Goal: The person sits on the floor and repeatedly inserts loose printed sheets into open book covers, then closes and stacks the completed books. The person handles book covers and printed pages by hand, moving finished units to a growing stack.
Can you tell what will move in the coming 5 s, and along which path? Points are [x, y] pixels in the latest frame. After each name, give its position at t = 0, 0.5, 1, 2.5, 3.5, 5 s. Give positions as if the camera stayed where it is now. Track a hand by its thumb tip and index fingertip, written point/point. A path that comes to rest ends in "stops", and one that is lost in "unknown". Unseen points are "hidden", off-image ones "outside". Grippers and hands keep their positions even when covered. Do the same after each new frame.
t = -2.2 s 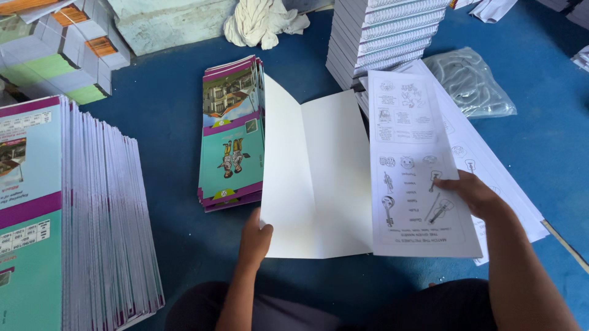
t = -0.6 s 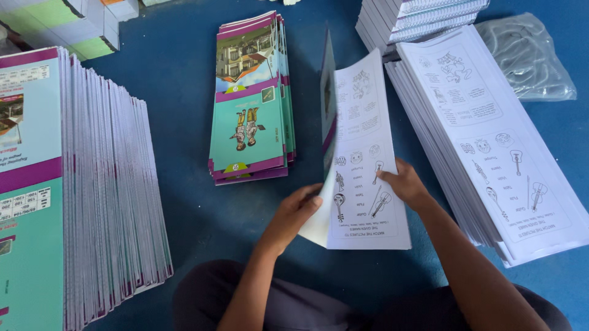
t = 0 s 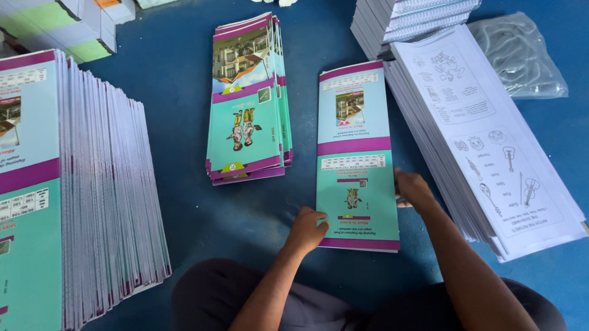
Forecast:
teal and purple book cover: [356, 156] [350, 161] [360, 156] [369, 130] [400, 104] [395, 111]
left hand: [328, 224]/[325, 216] [327, 210]/[328, 207] [332, 212]/[337, 205] [336, 171]/[336, 165] [348, 146]/[347, 134] [331, 172]/[330, 160]
right hand: [392, 171]/[391, 182] [378, 188]/[384, 185] [380, 167]/[378, 169] [399, 151]/[396, 137] [400, 156]/[403, 132] [393, 165]/[391, 156]

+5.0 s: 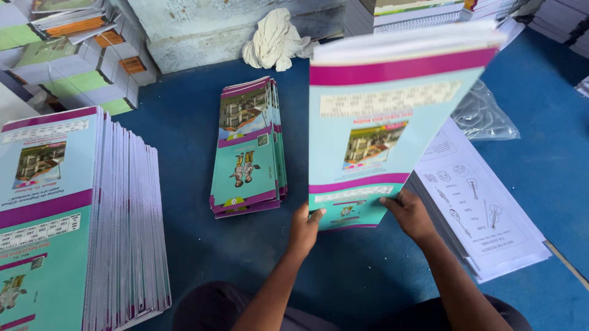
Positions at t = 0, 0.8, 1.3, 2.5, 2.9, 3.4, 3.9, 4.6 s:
teal and purple book cover: [377, 152] [253, 140] [96, 188] [54, 224] [56, 224] [30, 228] stops
left hand: [325, 209]/[324, 199] [230, 182]/[232, 168] [90, 209]/[96, 195] [38, 246]/[26, 235] [41, 251]/[19, 242] [129, 179]/[95, 157] [244, 187]/[227, 166] [251, 214]/[239, 198]
right hand: [382, 201]/[379, 193] [301, 183]/[301, 162] [179, 238]/[178, 199] [131, 270]/[152, 225] [121, 271]/[146, 224] [193, 215]/[209, 198] [255, 212]/[262, 205] [291, 190]/[294, 198]

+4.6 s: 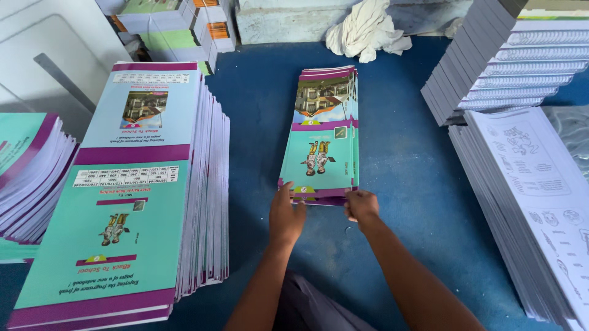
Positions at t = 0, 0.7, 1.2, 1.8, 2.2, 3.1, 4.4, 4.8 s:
teal and purple book cover: [320, 131] [329, 150] [338, 162] [363, 182] [391, 178] [377, 188] [382, 191] [384, 190]
left hand: [301, 201]/[292, 183] [305, 203]/[302, 205] [309, 210]/[312, 213] [360, 216]/[349, 219] [382, 227]/[362, 231] [313, 221]/[307, 221] [318, 220]/[312, 220] [320, 218]/[315, 218]
right hand: [343, 187]/[343, 195] [370, 206]/[368, 212] [374, 237]/[375, 248] [377, 237]/[376, 233] [395, 217]/[407, 214] [432, 245]/[449, 225] [447, 229]/[460, 215] [510, 246]/[518, 233]

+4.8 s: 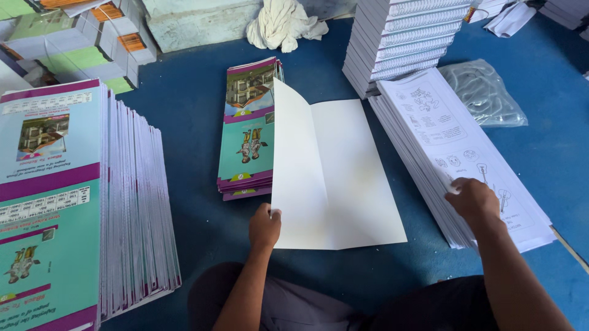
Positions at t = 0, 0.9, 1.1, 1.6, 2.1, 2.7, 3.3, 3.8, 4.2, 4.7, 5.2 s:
teal and purple book cover: [329, 170] [325, 173] [325, 173] [326, 173] [324, 172] [316, 178] [309, 181] [305, 179] [307, 178] [345, 173] [351, 179]
set of printed sheets: [457, 156] [446, 162] [441, 161] [432, 166] [431, 160] [383, 168] [363, 177] [358, 176] [356, 177] [379, 182] hidden
left hand: [278, 210]/[274, 211] [275, 213]/[272, 214] [276, 213]/[272, 213] [277, 212]/[273, 212] [275, 211]/[272, 206] [280, 211]/[279, 203] [284, 211]/[284, 204] [292, 213]/[293, 205] [295, 211]/[299, 205] [335, 241]/[340, 234] [318, 231]/[316, 225]
right hand: [447, 197]/[452, 184] [444, 183]/[487, 186] [442, 186]/[487, 190] [440, 191]/[469, 204] [453, 187]/[459, 187] [403, 185]/[399, 177] [381, 190]/[381, 184] [375, 190]/[376, 182] [371, 190]/[383, 181] [383, 177]/[379, 192] [377, 197]/[382, 192]

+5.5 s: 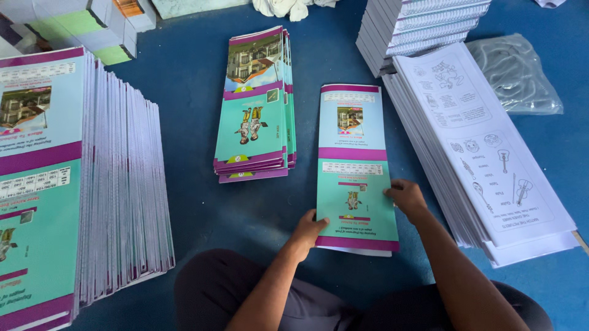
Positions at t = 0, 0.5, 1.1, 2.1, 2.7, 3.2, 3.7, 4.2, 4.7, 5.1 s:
teal and purple book cover: [354, 165] [363, 166] [387, 151] [375, 132] [369, 104] [389, 109] [390, 104] [390, 111] [350, 92] [287, 82]
left hand: [328, 219]/[327, 215] [334, 223]/[339, 213] [333, 218]/[334, 211] [332, 194]/[331, 183] [335, 137]/[333, 129] [341, 151]/[340, 139] [343, 149]/[342, 145] [334, 180]/[333, 169] [315, 160]/[312, 149] [254, 133]/[251, 118]
right hand: [381, 189]/[386, 182] [387, 168]/[381, 176] [395, 144]/[399, 137] [402, 144]/[402, 131] [396, 152]/[397, 133] [397, 156]/[403, 138] [397, 155]/[401, 139] [387, 181]/[392, 173] [374, 172]/[377, 159] [323, 148]/[325, 129]

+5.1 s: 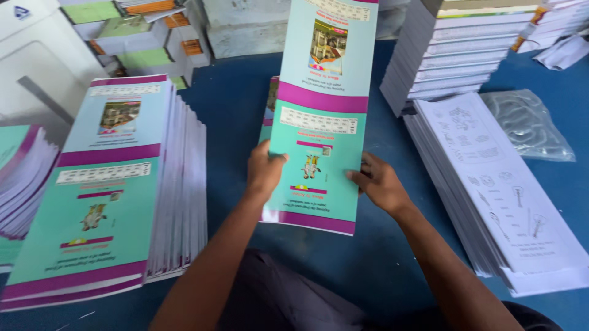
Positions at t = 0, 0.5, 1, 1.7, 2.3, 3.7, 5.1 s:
teal and purple book cover: [319, 115] [234, 110] [141, 138] [136, 170] [134, 170] [99, 181] [99, 181]
teal and purple book cover: [270, 120] [270, 120] [270, 120] [270, 120] [270, 120] [290, 128] [315, 158]
left hand: [286, 157]/[284, 144] [201, 148]/[203, 137] [108, 173]/[112, 164] [100, 198]/[74, 184] [101, 201]/[69, 184] [291, 196]/[286, 181] [293, 200]/[295, 204]
right hand: [348, 174]/[350, 158] [267, 162]/[266, 145] [180, 198]/[186, 168] [172, 224]/[178, 190] [174, 209]/[195, 188] [318, 182]/[325, 192] [353, 220]/[361, 229]

